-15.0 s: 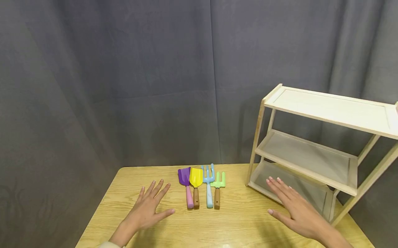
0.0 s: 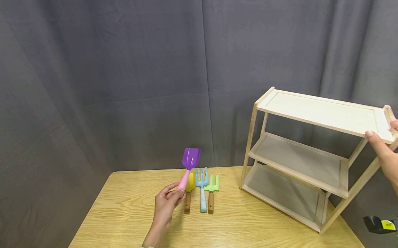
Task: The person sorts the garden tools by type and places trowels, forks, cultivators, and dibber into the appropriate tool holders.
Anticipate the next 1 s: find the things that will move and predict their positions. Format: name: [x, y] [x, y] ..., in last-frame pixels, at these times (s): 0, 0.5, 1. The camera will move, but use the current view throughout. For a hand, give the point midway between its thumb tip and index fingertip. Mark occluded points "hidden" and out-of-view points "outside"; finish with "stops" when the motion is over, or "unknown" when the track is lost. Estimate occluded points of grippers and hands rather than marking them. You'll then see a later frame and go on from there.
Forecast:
purple trowel with pink handle: [188, 171] [191, 168] [196, 164]

